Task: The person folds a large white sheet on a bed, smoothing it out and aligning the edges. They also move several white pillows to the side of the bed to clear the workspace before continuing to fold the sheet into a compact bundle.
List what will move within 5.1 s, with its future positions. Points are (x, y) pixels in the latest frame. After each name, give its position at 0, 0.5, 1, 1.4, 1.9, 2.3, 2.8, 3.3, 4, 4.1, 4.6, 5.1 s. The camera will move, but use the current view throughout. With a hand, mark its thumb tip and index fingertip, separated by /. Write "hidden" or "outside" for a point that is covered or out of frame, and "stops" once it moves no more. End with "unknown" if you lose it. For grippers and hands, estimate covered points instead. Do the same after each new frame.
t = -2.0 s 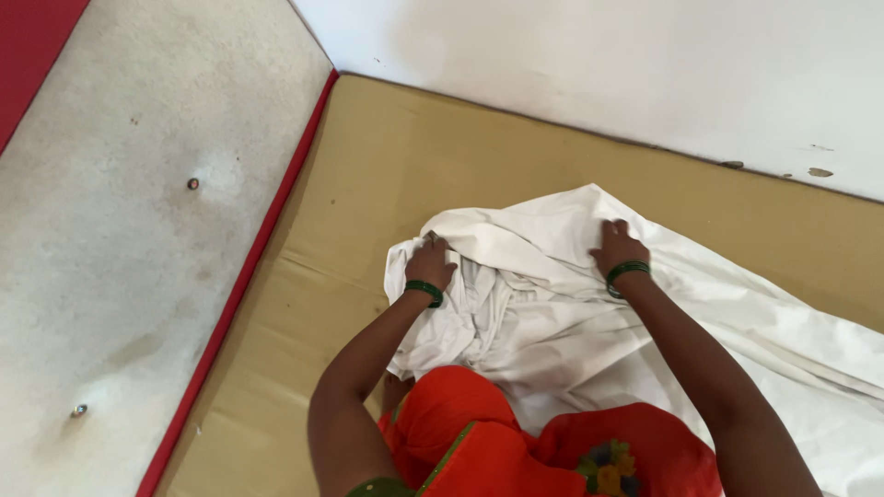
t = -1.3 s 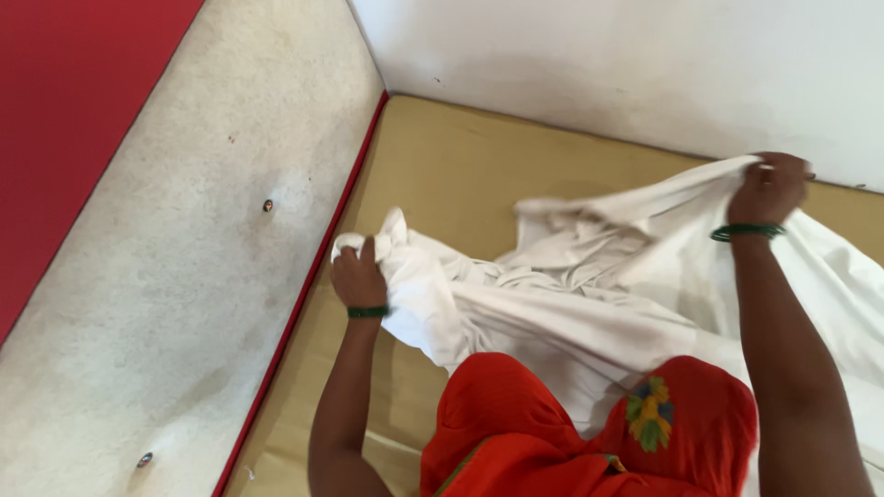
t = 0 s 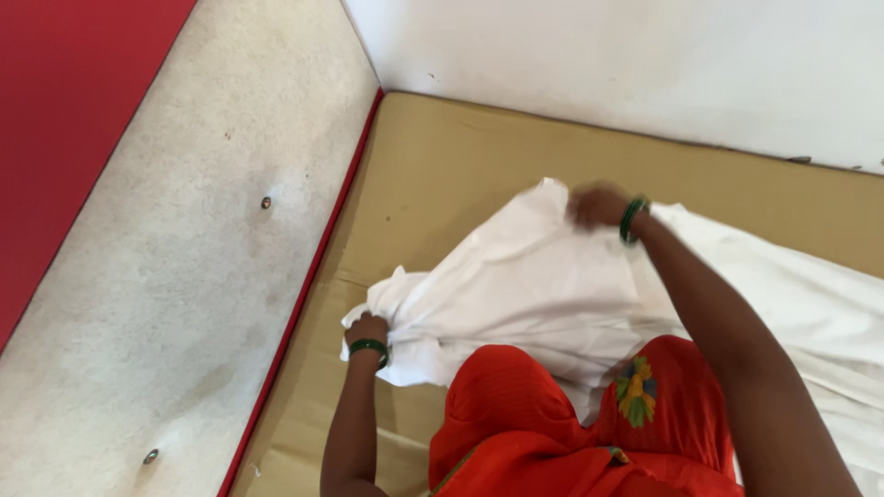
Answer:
large white sheet: (594, 290) (632, 291) (604, 268) (577, 292) (569, 286) (591, 307) (582, 263) (560, 269) (570, 293) (569, 294) (573, 297) (583, 277)
left hand: (380, 322)/(381, 322) (536, 242)/(519, 215) (371, 126)/(362, 115) (352, 277)/(348, 267) (437, 231)/(446, 213) (469, 240)/(470, 233) (370, 180)/(364, 180) (424, 229)/(408, 218) (498, 206)/(500, 198) (521, 228)/(520, 209) (505, 213)/(500, 213) (431, 264)/(431, 248)
right hand: (572, 221)/(567, 213) (542, 345)/(539, 341) (634, 201)/(655, 179) (585, 287)/(591, 268) (571, 337)/(574, 338) (626, 262)/(623, 244) (631, 167)/(631, 153) (557, 180)/(560, 164) (580, 219)/(580, 201) (573, 222)/(568, 204) (571, 211)/(573, 197) (612, 182)/(620, 169)

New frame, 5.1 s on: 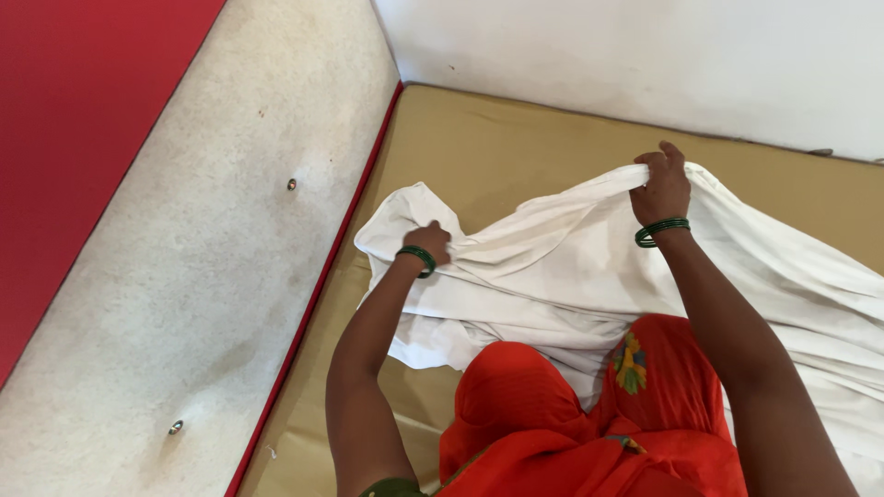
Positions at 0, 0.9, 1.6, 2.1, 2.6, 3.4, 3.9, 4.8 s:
large white sheet: (601, 269) (530, 222) (544, 230) (552, 227) (543, 218) (544, 205) (483, 117) (504, 209)
left hand: (448, 255)/(448, 240) (428, 127)/(419, 100) (463, 241)/(448, 216) (434, 280)/(435, 257) (399, 163)/(399, 130) (442, 206)/(446, 193) (374, 141)/(369, 118) (350, 346)/(348, 341)
right hand: (632, 174)/(641, 161) (553, 122)/(555, 81) (569, 216)/(554, 175) (561, 289)/(558, 267) (518, 125)/(524, 98) (582, 206)/(586, 186) unknown

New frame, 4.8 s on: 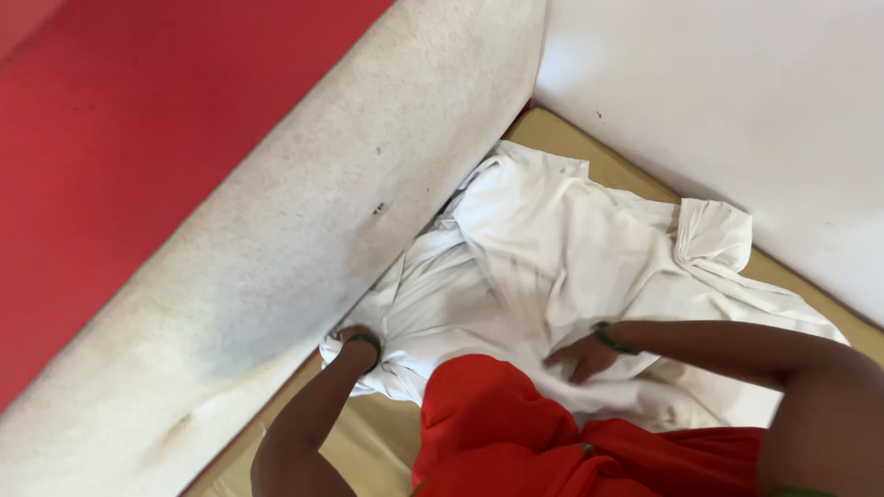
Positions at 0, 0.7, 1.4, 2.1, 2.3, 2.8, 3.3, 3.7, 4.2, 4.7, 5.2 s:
large white sheet: (580, 283) (569, 285) (555, 305) (561, 320) (571, 319) (565, 321) (567, 336) (563, 331) (550, 307) (544, 306) (531, 309)
left hand: (368, 350)/(368, 342) (495, 262)/(474, 227) (391, 383)/(387, 379) (490, 314)/(483, 275) (495, 336)/(492, 296) (556, 384)/(560, 376) (542, 350)/(547, 344) (465, 310)/(448, 295) (453, 293)/(435, 278) (462, 286)/(439, 267) (448, 283)/(425, 268)
right hand: (571, 373)/(548, 355) (578, 179)/(580, 172) (621, 143)/(625, 138) (636, 223)/(640, 205) (640, 187)/(645, 164) (624, 228)/(631, 213) (623, 216)/(618, 201) (620, 181)/(624, 173) (600, 144)/(607, 127) (565, 166)/(564, 164) (522, 144)/(533, 120)

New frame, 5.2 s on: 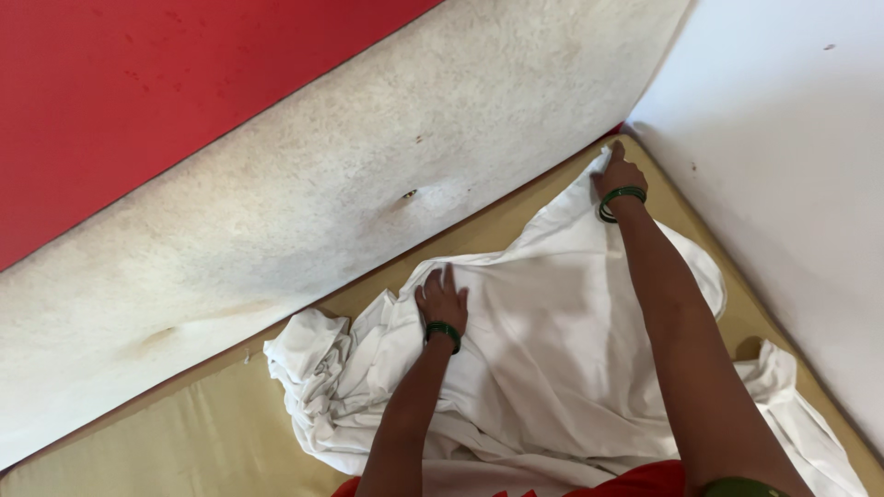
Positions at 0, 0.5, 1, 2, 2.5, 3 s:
large white sheet: (539, 345) (534, 340) (539, 326) (537, 317) stops
left hand: (465, 288)/(447, 264) (469, 255)/(448, 235) (471, 256)/(458, 228) (532, 226)/(511, 191) (541, 220)/(512, 192) (544, 219)/(514, 190)
right hand: (595, 171)/(617, 149) (627, 143)/(643, 133) (598, 171)/(603, 152) (596, 166)/(588, 151) (590, 164)/(592, 159) (579, 161)/(583, 150)

